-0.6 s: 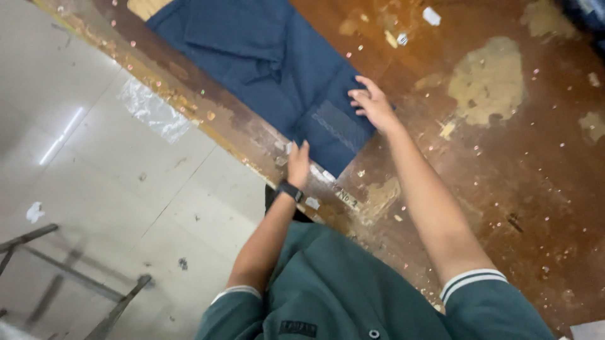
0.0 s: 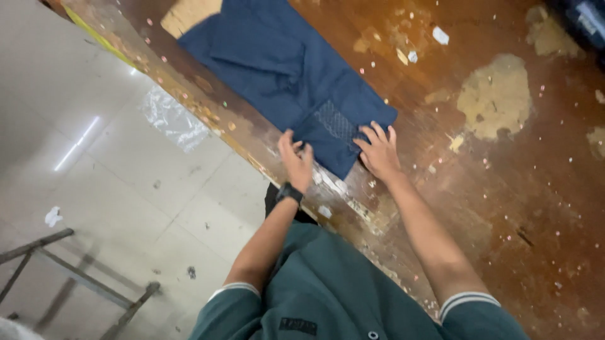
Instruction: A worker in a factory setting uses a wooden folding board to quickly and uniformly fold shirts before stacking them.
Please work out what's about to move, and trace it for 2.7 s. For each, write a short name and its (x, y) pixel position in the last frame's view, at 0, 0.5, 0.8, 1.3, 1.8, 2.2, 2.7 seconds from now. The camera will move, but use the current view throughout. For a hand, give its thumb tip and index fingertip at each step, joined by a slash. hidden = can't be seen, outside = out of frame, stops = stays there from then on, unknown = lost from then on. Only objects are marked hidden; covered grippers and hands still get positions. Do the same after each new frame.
navy blue shirt with patterned stripe: (288, 83) (235, 31) (224, 21) (216, 4) (249, 45) (255, 49) (255, 49)
wooden folding board: (189, 15) (189, 15) (189, 15) outside (266, 117) (275, 117) (276, 120)
left hand: (311, 147)/(296, 136) (215, 35)/(226, 57) (182, 33)/(190, 39) (163, 14)/(157, 17) (206, 105)/(206, 90) (221, 88)/(218, 86) (219, 90)/(213, 91)
right hand: (364, 152)/(355, 143) (234, 13)/(239, 12) outside outside (321, 83)/(313, 66) (310, 73)/(320, 63) (306, 76)/(317, 70)

